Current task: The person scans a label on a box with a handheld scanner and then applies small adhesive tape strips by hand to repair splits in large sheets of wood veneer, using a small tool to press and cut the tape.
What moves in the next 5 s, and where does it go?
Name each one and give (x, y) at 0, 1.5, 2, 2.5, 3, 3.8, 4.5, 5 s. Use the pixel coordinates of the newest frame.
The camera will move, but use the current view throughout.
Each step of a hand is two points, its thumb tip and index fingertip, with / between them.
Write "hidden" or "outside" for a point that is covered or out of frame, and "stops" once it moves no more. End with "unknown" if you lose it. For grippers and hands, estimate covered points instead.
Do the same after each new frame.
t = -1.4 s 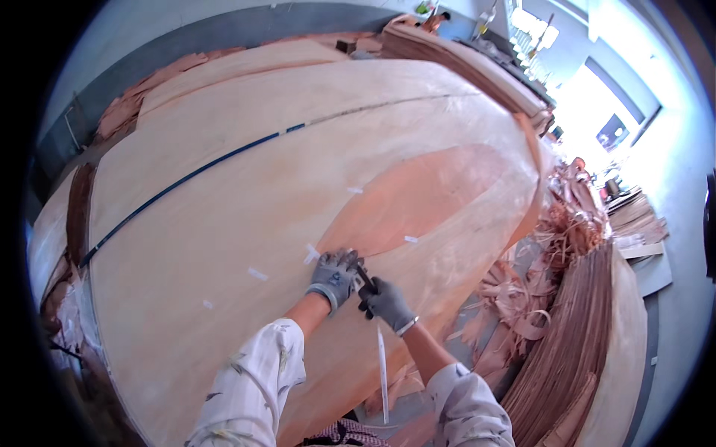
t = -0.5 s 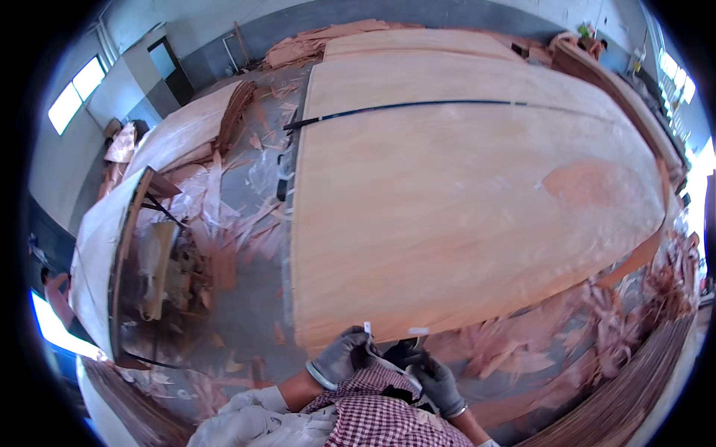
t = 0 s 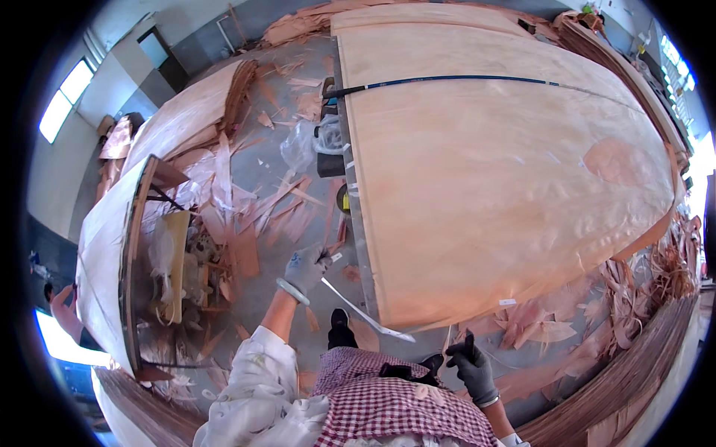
large patched wood veneer sheet: (509, 156) (509, 156) (509, 156) (509, 156) (509, 156) (493, 73) (484, 59) (481, 42)
long blue rod with black handle: (481, 77) (481, 77) (481, 77) (511, 104) (534, 176) (567, 243) (553, 216) (622, 227)
small black utility knife: (469, 341) (375, 256) (347, 291) (330, 257) (347, 224) (372, 257) (357, 210) (532, 196)
left hand: (320, 257)/(319, 255) (349, 235)/(358, 236) (334, 130)/(339, 120) (352, 125)/(357, 118) (348, 75)/(347, 76) (353, 61)/(351, 66) (366, 43)/(366, 38) (363, 68)/(377, 63)
right hand: (457, 358)/(453, 352) (359, 257)/(364, 253) (333, 281)/(350, 280) (319, 250)/(345, 248) (340, 205)/(349, 210) (360, 241)/(364, 245) (347, 197)/(350, 202) (510, 185)/(506, 194)

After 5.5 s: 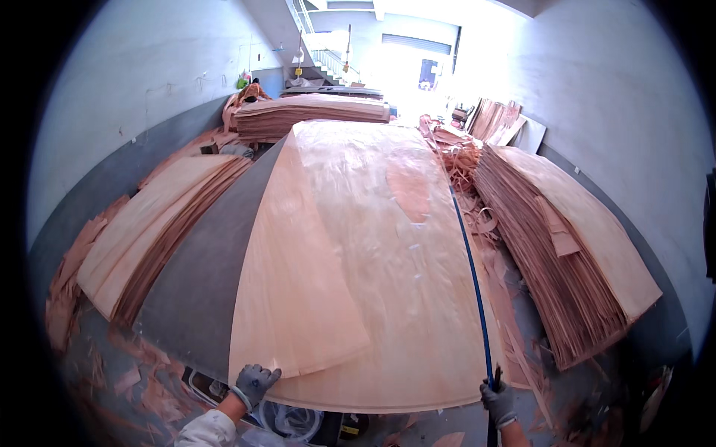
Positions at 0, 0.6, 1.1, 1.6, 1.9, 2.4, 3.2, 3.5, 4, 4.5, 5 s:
large patched wood veneer sheet: (358, 240) (349, 252) (351, 251) (352, 271) (390, 277) (527, 288) (616, 262) (637, 262) (628, 240) (627, 240) (632, 252)
long blue rod with black handle: (472, 268) (266, 337) (188, 377) (389, 435) hidden hidden (642, 367) (655, 352) hidden hidden hidden
small black utility knife: (498, 377) hidden hidden outside (475, 441) (564, 412) (650, 335) (668, 317) (674, 298) (667, 289) (657, 287)
left hand: (268, 382)/(277, 373) (257, 325)/(254, 311) (256, 345)/(249, 333) (255, 348)/(260, 326) (347, 434)/(352, 425) (508, 407)/(501, 406) (601, 344)/(594, 348) (618, 327)/(611, 330) (634, 295)/(630, 297) (638, 290)/(634, 291) (623, 324)/(618, 329)
right hand: (483, 385)/(485, 385) outside outside outside (469, 446)/(476, 426) (561, 425)/(550, 414) (649, 336)/(644, 331) (667, 319)/(662, 316) (670, 301)/(667, 299) (664, 291)/(663, 287) (656, 289)/(654, 287)

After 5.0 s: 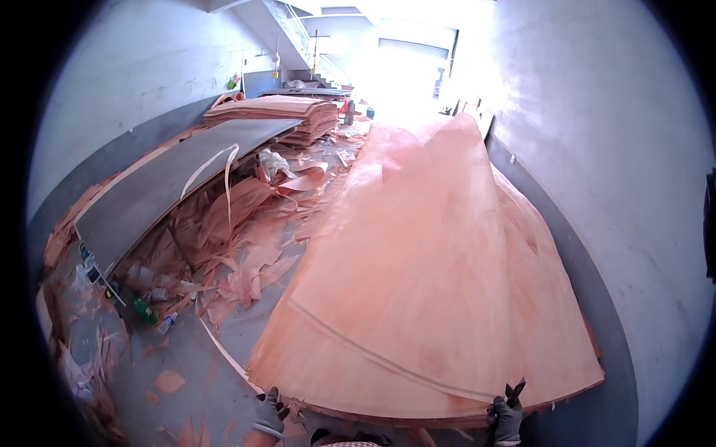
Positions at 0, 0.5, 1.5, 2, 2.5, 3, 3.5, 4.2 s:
large patched wood veneer sheet: (408, 268) (399, 283) (403, 264) (397, 280) (407, 311) (411, 290) (422, 282) (428, 268)
long blue rod with black handle: hidden (488, 444) (492, 445) (494, 445) outside outside (451, 418) (515, 405)
small black utility knife: (516, 392) (516, 386) (509, 392) (512, 393) (508, 395) (506, 405) outside (520, 413)
left hand: (272, 389)/(271, 392) (274, 383)/(271, 378) (258, 363)/(253, 371) (262, 374)/(255, 379) (244, 367)/(240, 370) (250, 368)/(240, 361) (366, 407)/(371, 386) (363, 405)/(366, 385)
right hand: (499, 397)/(506, 385) (505, 389)/(509, 381) (498, 394)/(503, 385) (501, 396)/(512, 384) (495, 398)/(499, 391) (498, 406)/(506, 396) outside (507, 419)/(506, 423)

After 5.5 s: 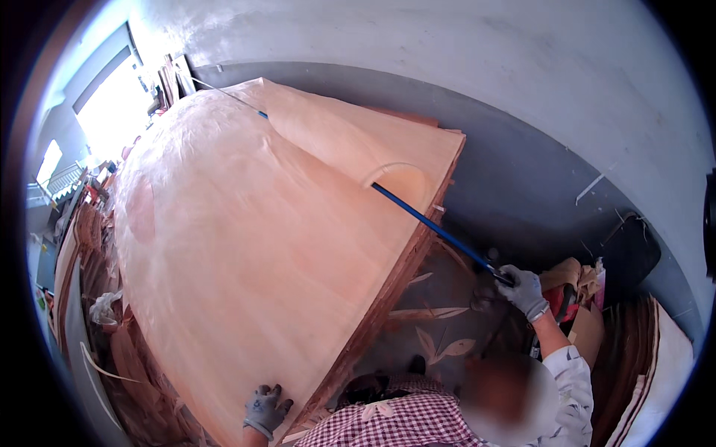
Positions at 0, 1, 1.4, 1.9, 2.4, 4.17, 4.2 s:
large patched wood veneer sheet: (257, 235) (415, 165) stops
long blue rod with black handle: (392, 198) (346, 232) (331, 256) (337, 290) hidden (364, 346) (363, 346)
small black utility knife: (500, 276) (451, 308) (521, 349) (532, 360) (533, 363) (524, 368) (524, 368)
left hand: (291, 404)/(277, 390) (383, 280)/(380, 259) (375, 255)/(373, 225) (356, 245)/(355, 216) unknown
right hand: (498, 284)/(502, 275) (447, 313)/(443, 299) (514, 349)/(510, 350) (528, 358)/(530, 357) (526, 358)/(529, 361) stops

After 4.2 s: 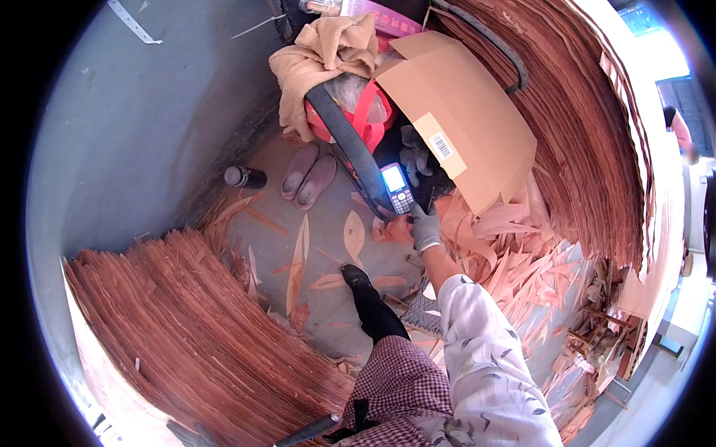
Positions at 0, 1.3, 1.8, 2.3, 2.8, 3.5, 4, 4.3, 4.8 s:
long blue rod with black handle: (304, 431) (317, 427) (318, 426) (320, 424) (319, 423) (269, 439) (259, 440) (254, 441) (251, 443)
small black utility knife: (430, 202) (430, 197) (429, 197) (428, 224) (379, 292) (371, 297) (376, 302) (370, 303) (387, 289)
right hand: (412, 201)/(419, 195) (411, 200)/(417, 198) (413, 200)/(418, 197) (415, 232)/(414, 233) (381, 299)/(381, 298) (376, 311)/(372, 306) (384, 314)/(383, 307) (380, 315)/(380, 312) (385, 299)/(387, 293)

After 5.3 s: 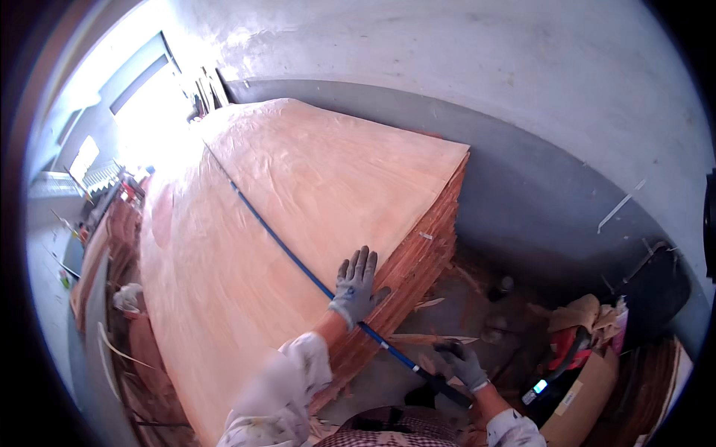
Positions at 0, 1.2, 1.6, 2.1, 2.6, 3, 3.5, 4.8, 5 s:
long blue rod with black handle: (296, 263) (175, 248) (127, 377) outside hidden hidden hidden hidden hidden
small black utility knife: (445, 349) (258, 303) (161, 391) outside outside hidden hidden hidden hidden
left hand: (387, 288)/(375, 254) outside/(294, 443) outside outside unknown
right hand: (444, 355)/(439, 344) (255, 319)/(257, 316) (166, 404)/(171, 404) outside unknown

